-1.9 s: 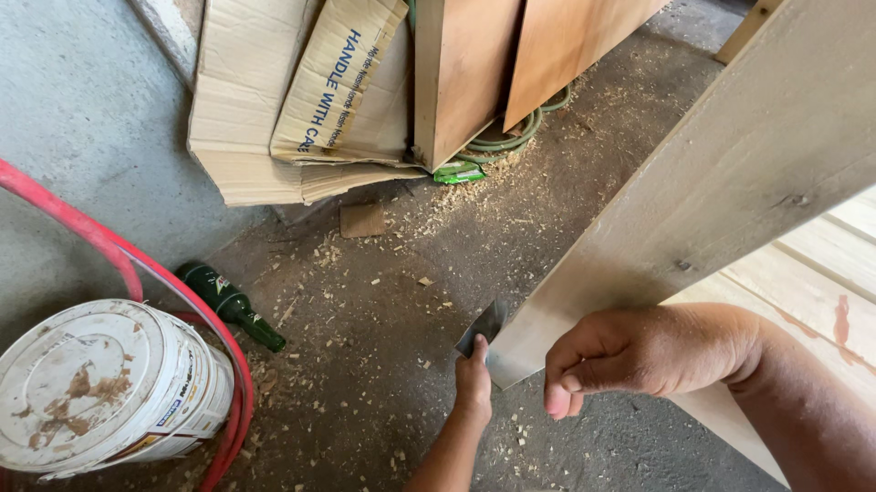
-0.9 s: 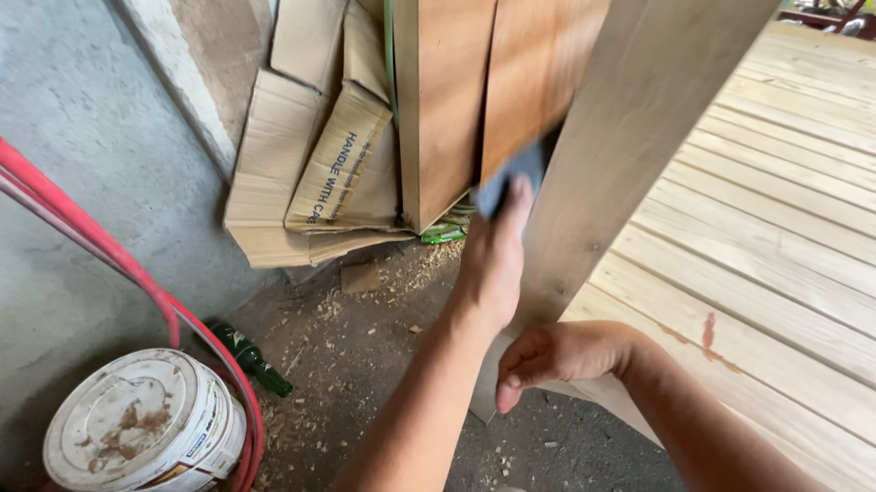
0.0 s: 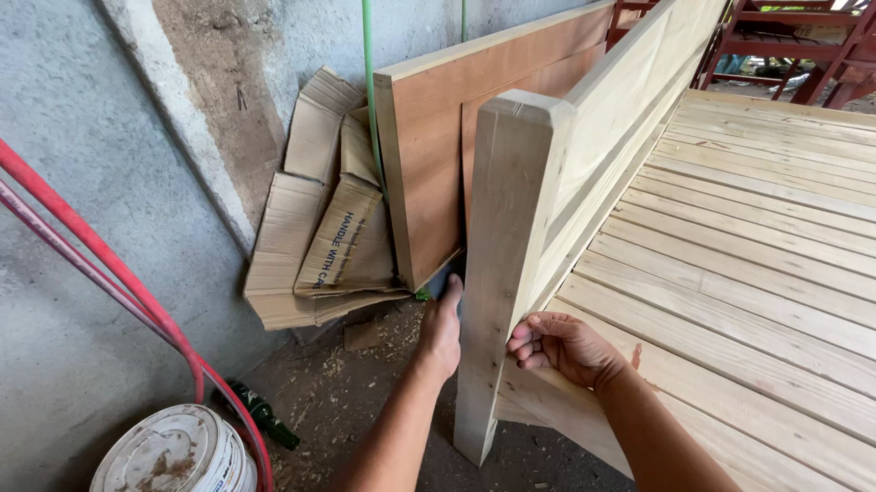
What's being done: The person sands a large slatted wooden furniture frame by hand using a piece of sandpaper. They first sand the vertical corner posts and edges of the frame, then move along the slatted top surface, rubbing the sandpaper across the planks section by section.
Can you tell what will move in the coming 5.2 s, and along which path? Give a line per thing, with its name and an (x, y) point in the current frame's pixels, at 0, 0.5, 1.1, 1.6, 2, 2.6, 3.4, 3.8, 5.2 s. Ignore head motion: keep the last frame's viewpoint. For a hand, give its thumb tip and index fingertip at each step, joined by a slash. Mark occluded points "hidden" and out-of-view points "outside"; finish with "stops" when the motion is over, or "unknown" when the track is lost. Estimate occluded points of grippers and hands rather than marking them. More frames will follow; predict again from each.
dark gray sandpaper sheet: (441, 283) (443, 266) (445, 174) (449, 196) (443, 280) (476, 207) (528, 135) (539, 87) (675, 246)
left hand: (457, 259)/(457, 249) (457, 244)/(463, 233) (451, 161)/(463, 153) (456, 186)/(471, 184) (452, 264)/(464, 256) (489, 210)/(485, 175) (580, 208)/(573, 149) (576, 144)/(579, 98) (646, 237)/(658, 244)
right hand: (533, 316)/(518, 332) (532, 315)/(516, 331) (530, 314)/(515, 332) (533, 315)/(518, 333) (531, 315)/(516, 333) (533, 316)/(518, 332) (535, 315)/(517, 330) (545, 302)/(527, 333) (690, 315)/(612, 258)

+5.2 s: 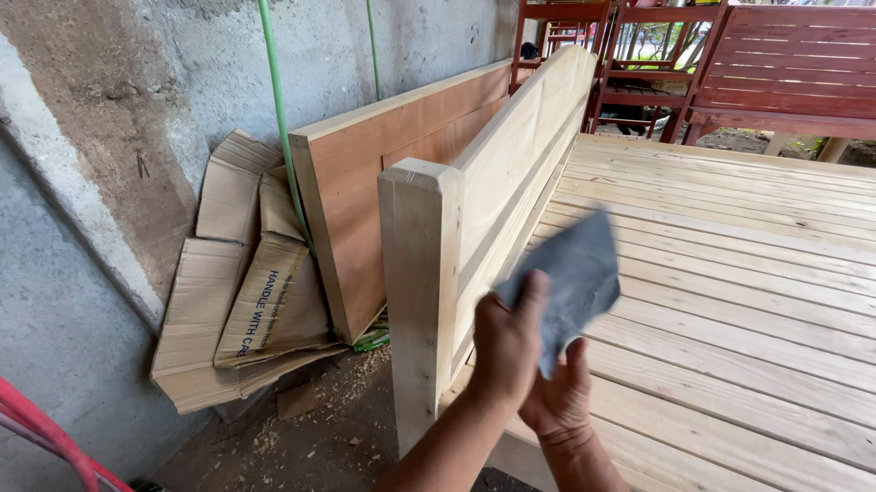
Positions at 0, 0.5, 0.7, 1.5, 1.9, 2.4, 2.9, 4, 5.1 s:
dark gray sandpaper sheet: (568, 280) (587, 308) (485, 339) hidden hidden hidden (515, 279) (508, 299) hidden
left hand: (544, 275)/(557, 279) (530, 235)/(532, 197) (504, 163)/(498, 141) (507, 167)/(499, 184) (511, 164)/(501, 184) (512, 166)/(500, 189) (513, 165)/(500, 190) (529, 159)/(511, 180) (536, 153)/(519, 182)
right hand: (589, 340)/(523, 294) (602, 315)/(586, 298) (501, 329)/(486, 319) (470, 253)/(462, 246) (479, 221)/(480, 213) (480, 258)/(483, 247) (492, 263)/(475, 258) (495, 286)/(483, 271) (510, 264)/(495, 257)

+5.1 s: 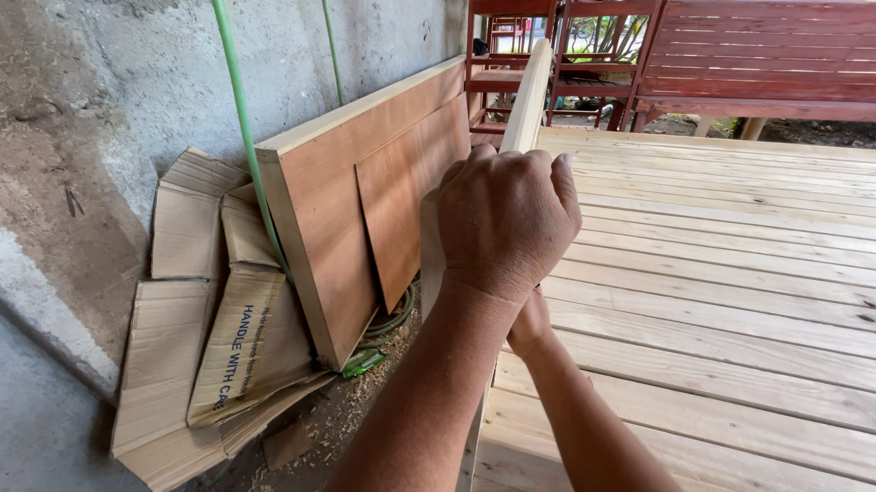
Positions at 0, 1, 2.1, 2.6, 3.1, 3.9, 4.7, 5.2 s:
dark gray sandpaper sheet: hidden hidden (553, 284) (625, 349) (595, 362) (693, 376) (684, 371) (585, 338)
left hand: (565, 154)/(542, 186) (566, 155)/(545, 191) (553, 147)/(528, 179) (542, 156)/(513, 191) (535, 159)/(508, 193) (526, 158)/(500, 195) (536, 192)/(522, 191) (526, 373)/(520, 354)
right hand: (510, 269)/(491, 263) (494, 291)/(490, 282) (534, 320)/(539, 295) (611, 365)/(599, 339) (580, 393)/(561, 369) (684, 409)/(658, 382) (701, 410)/(674, 397) (598, 372)/(573, 367)

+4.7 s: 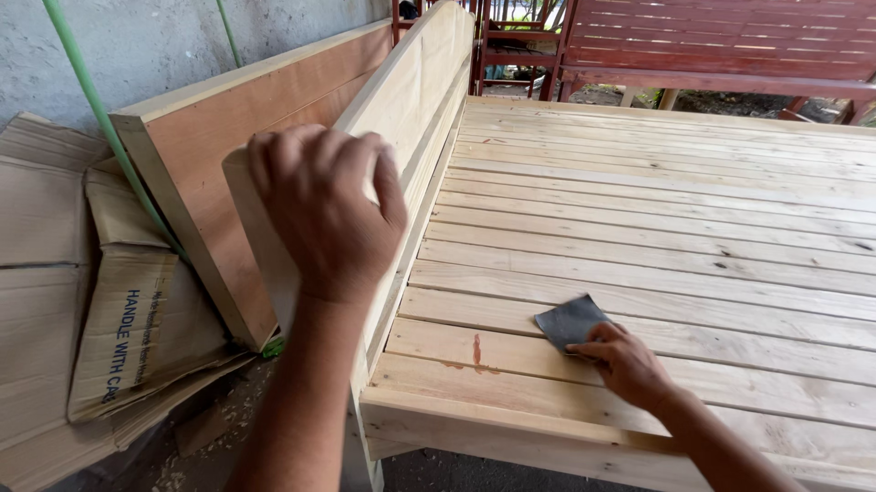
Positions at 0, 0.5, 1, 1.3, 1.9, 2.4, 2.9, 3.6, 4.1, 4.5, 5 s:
dark gray sandpaper sheet: (575, 325) (488, 302) (472, 300) (519, 307) (533, 328) (443, 310) (532, 310) (661, 359) (718, 348) (678, 427) (752, 406)
left hand: (383, 158)/(373, 158) (433, 339)/(430, 321) (430, 329)/(431, 316) (426, 328)/(430, 332) (509, 359)/(513, 292) (472, 300)/(459, 294) (548, 315)/(553, 287) (662, 399)/(705, 374) (730, 390)/(768, 365) (704, 481)/(728, 473) (777, 475)/(803, 462)
right hand: (588, 359)/(566, 349) (500, 332)/(478, 329) (472, 324)/(453, 321) (530, 335)/(507, 328) (533, 360)/(517, 347) (720, 350)/(741, 326) (718, 351)/(733, 326) (756, 374)/(745, 349) (855, 424)/(841, 409) (864, 412)/(853, 405) (765, 444)/(769, 391)

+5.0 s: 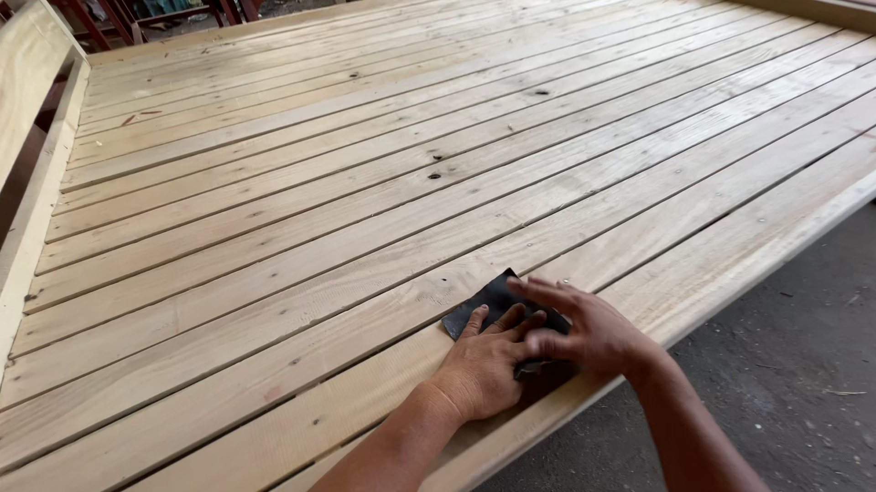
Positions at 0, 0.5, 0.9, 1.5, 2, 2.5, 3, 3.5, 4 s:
dark gray sandpaper sheet: (501, 314) (511, 338) (510, 326) (461, 491) (497, 479) outside outside outside outside
left hand: (537, 374)/(552, 341) (564, 412)/(559, 360) (545, 388)/(536, 376) (357, 405)/(335, 349) (364, 409)/(342, 352) (364, 412)/(349, 355) (364, 408)/(356, 345) (377, 414)/(365, 338) (370, 412)/(365, 335)
right hand: (521, 347)/(513, 283) (535, 403)/(519, 322) (533, 384)/(496, 330) outside outside/(464, 483) outside outside outside outside

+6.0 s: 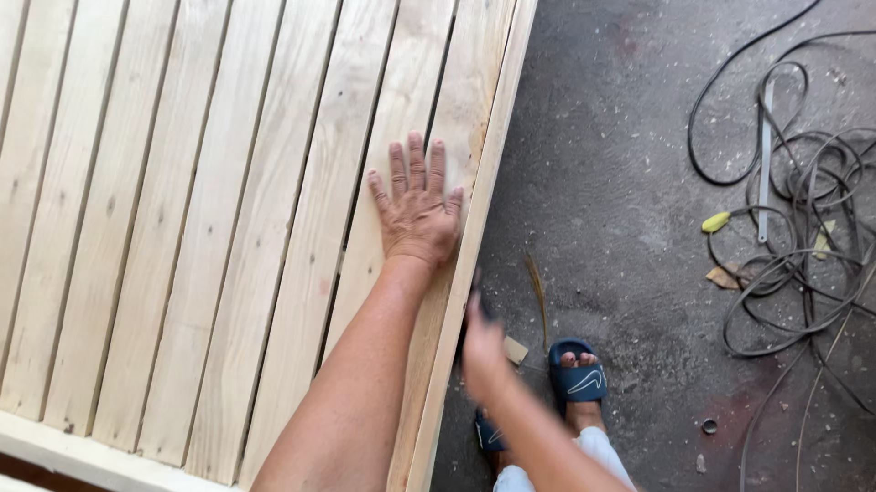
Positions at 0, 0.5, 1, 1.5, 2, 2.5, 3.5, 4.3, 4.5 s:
dark gray sandpaper sheet: (474, 312) (488, 262) (498, 227) (488, 214) (485, 207) (498, 155) (530, 16) outside (564, 26)
left hand: (458, 190)/(435, 142) (483, 129)/(471, 82) (482, 138)/(469, 90) (482, 141)/(471, 95) (478, 145)/(471, 100) (466, 156)/(455, 108) (475, 74)/(486, 23) outside outside
right hand: (469, 313)/(453, 297) (487, 238)/(478, 222) (503, 217)/(486, 219) (478, 239)/(484, 198) (474, 229)/(476, 194) (485, 180)/(488, 142) (509, 51)/(517, 15) outside (554, 30)/(534, 56)

